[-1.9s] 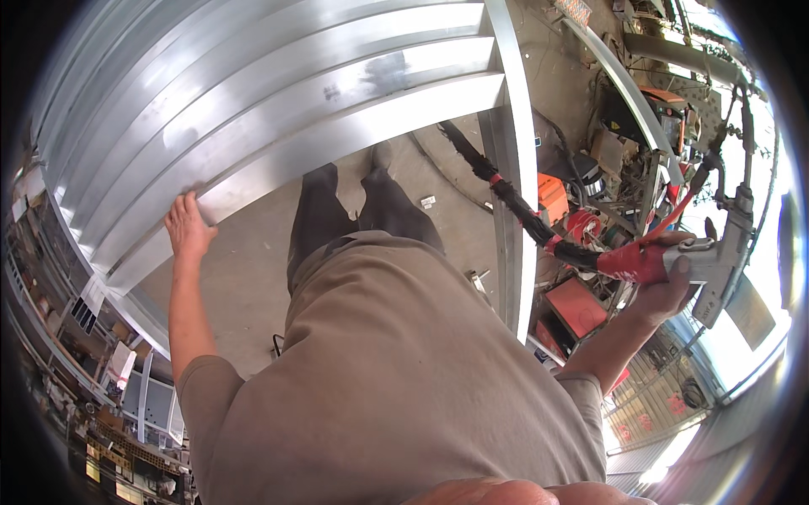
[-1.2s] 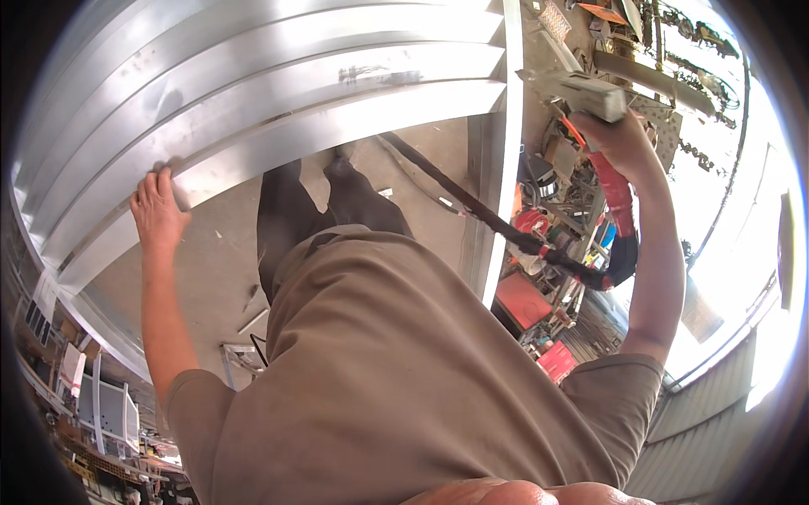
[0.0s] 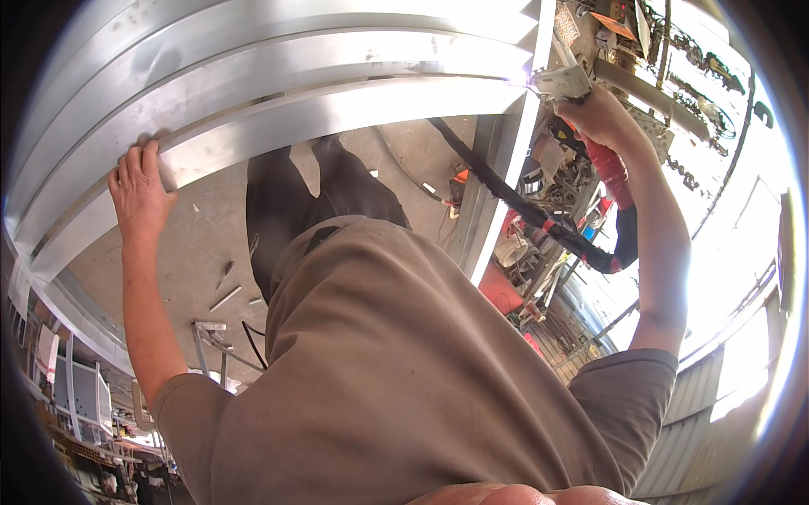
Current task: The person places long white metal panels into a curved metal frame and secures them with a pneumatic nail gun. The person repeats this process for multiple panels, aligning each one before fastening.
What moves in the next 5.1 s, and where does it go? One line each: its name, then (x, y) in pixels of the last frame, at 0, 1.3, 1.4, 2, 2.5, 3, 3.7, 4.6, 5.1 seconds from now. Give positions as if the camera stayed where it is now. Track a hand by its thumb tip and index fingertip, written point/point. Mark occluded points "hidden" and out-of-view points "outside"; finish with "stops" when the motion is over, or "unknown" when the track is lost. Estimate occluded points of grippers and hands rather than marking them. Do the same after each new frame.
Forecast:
grey gun tool with red handle and hose: (564, 85) (564, 80) (564, 79) (624, 100) (559, 160) (494, 161) (518, 204) (517, 205) (499, 209)
left hand: (162, 193)/(150, 143) (164, 194)/(152, 143) (164, 194)/(152, 143) (165, 194)/(152, 142) (177, 180)/(155, 135) (147, 193)/(104, 184) unknown
right hand: (561, 105)/(569, 115) (564, 105)/(572, 110) (565, 105)/(572, 109) (606, 128)/(610, 119) (541, 180)/(553, 150) (480, 191)/(504, 146) (488, 203)/(504, 188) (526, 200)/(515, 195) (497, 198)/(491, 198)

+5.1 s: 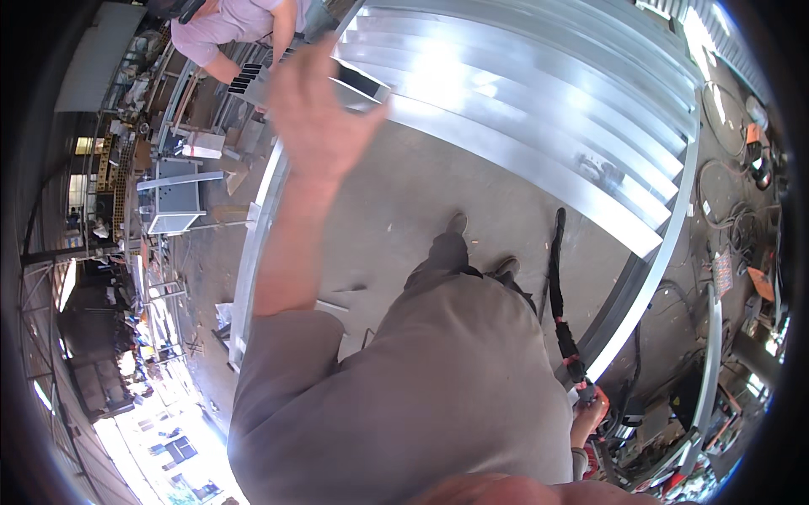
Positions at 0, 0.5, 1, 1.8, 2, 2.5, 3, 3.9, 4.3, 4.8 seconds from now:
long silver metal slat: (339, 78) (359, 122) (368, 149) (425, 178) (439, 191) (481, 203) (517, 199) (501, 150) (496, 144) (496, 151)
left hand: (378, 91)/(338, 37) (481, 148)/(487, 109) (357, 181)/(347, 167) (335, 156)/(335, 153) (342, 155)/(352, 151) (382, 152)/(387, 149) (399, 138)/(406, 143) (422, 114)/(416, 107) (421, 108)/(420, 102) (416, 116)/(421, 108)
right hand: (600, 389)/(595, 387) (618, 338)/(632, 331) (449, 186)/(462, 164) (599, 261)/(597, 241) (598, 280)/(598, 263) (638, 320)/(636, 291) (680, 315)/(672, 278) (664, 285)/(661, 267) (666, 300)/(668, 276) (670, 303)/(672, 269)

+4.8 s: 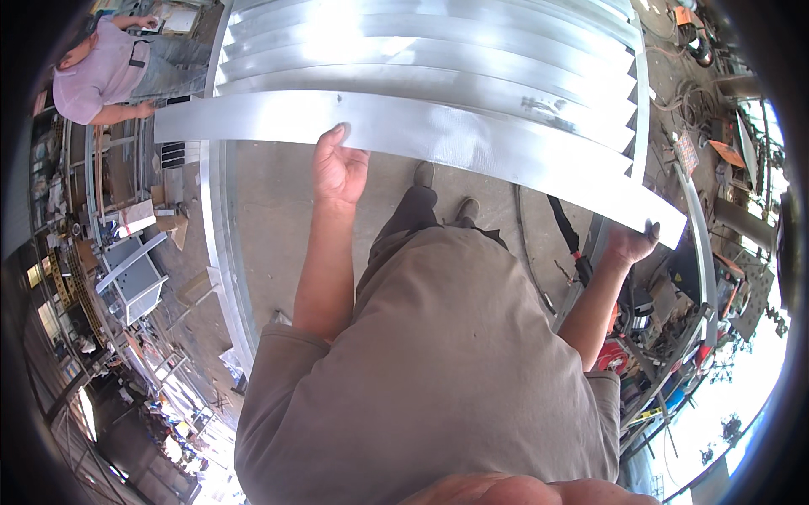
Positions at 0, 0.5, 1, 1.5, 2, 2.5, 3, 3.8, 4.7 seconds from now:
long silver metal slat: (442, 134) (413, 162) (411, 159) (411, 160) (451, 161) (461, 159) (458, 160) (455, 163) (466, 164)
left hand: (338, 129)/(339, 114) (351, 153)/(354, 149) (352, 126)/(348, 148) (350, 125)/(332, 172) (341, 124)/(348, 135) (336, 123)/(340, 135) (337, 128)/(344, 137) (357, 158)/(342, 154) (434, 172)/(438, 142)
right hand: (657, 229)/(651, 194) (640, 221)/(628, 208) (605, 193)/(593, 194) (591, 176)/(575, 177) (578, 176)/(572, 192) (582, 172)/(577, 203) (579, 170)/(576, 205) (580, 176)/(572, 197) (583, 179)/(579, 185)

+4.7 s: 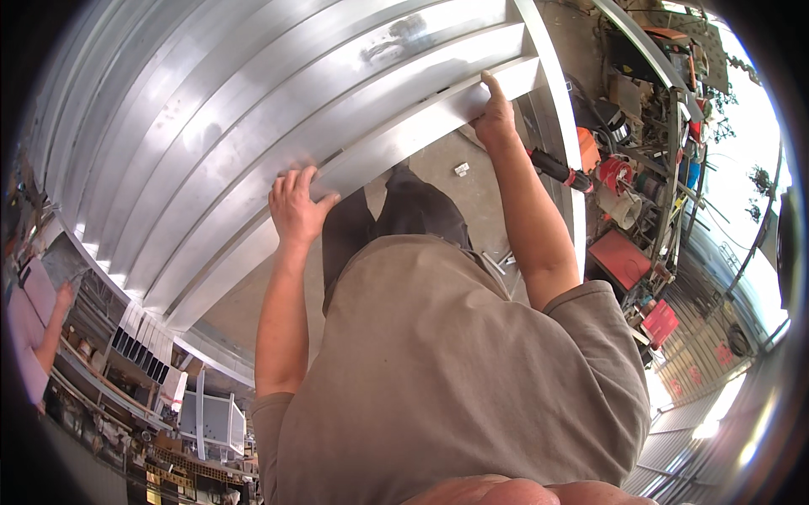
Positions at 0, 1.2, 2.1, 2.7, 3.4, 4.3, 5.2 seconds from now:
grey gun tool with red handle and hose: hidden (573, 187) (766, 218) (623, 53) (558, 30) (543, 29) (544, 29)
long silver metal slat: (354, 164) (421, 134) (386, 152) (372, 151) (358, 159) (353, 163) (352, 165)
left hand: (333, 198)/(312, 170) (316, 203)/(296, 175) (327, 198)/(307, 171) (331, 198)/(312, 170) stops
right hand: (481, 77)/(480, 80) (562, 161)/(551, 167) (764, 226)/(757, 190) (627, 82)/(636, 85) (563, 50)/(593, 61) (551, 52)/(570, 51) (557, 52)/(569, 52)

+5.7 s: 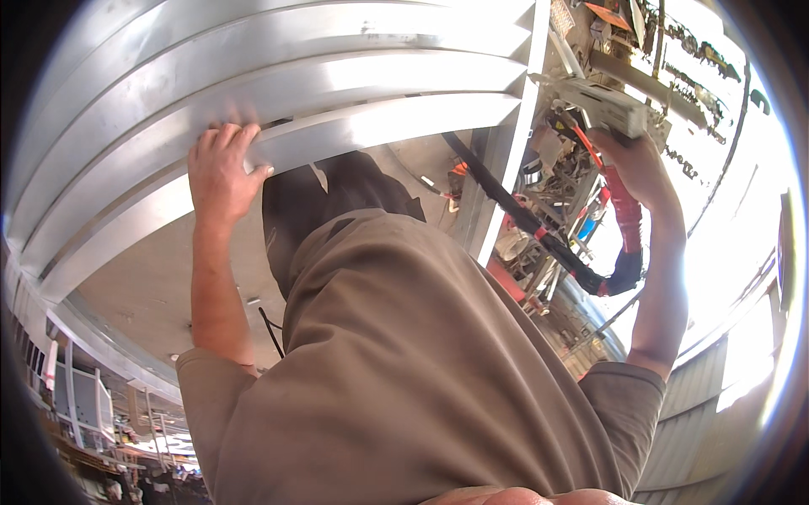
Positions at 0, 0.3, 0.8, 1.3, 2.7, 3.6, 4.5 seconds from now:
grey gun tool with red handle and hose: (605, 109) (623, 190) (530, 235) (479, 223) hidden hidden hidden
long silver metal slat: (316, 136) (320, 134) (222, 174) stops
left hand: (260, 169)/(252, 130) (254, 165)/(246, 125) (246, 163)/(235, 121) (298, 239)/(277, 215) unknown
right hand: (592, 135)/(599, 145) (612, 202)/(608, 197) (525, 234)/(519, 233) (477, 222)/(472, 225) unknown

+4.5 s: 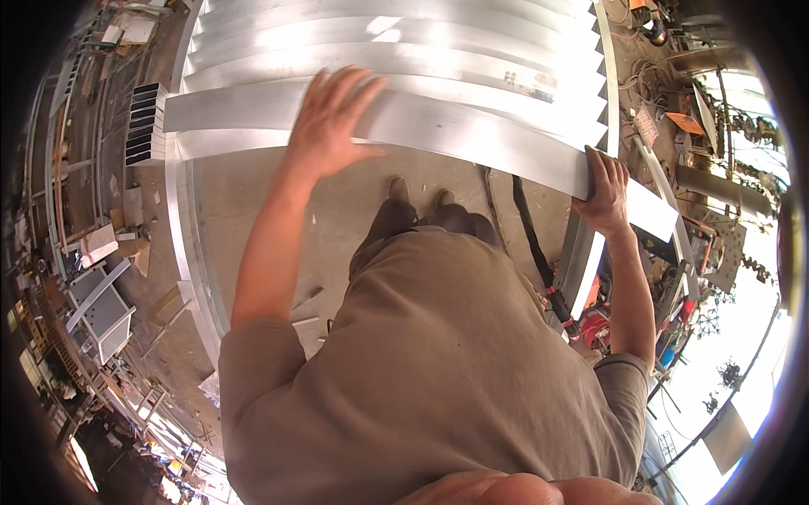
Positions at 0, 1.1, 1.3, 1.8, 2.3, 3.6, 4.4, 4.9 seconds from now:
long silver metal slat: (423, 124) (416, 172) (418, 172) (431, 166) (429, 165) (369, 175) (444, 169) (448, 164)
left hand: (374, 140)/(372, 81) (343, 160)/(345, 150) (352, 163)/(351, 153) (349, 164)/(347, 160) (334, 165)/(335, 158) (296, 174)/(319, 161) (371, 190)/(371, 146) (368, 178)/(376, 140)
right hand: (582, 193)/(590, 145) (580, 201)/(579, 193) (579, 198)/(578, 187) (574, 195)/(572, 188) (569, 190)/(568, 181) (524, 207)/(529, 173) (501, 198)/(503, 162) (500, 191)/(501, 154)

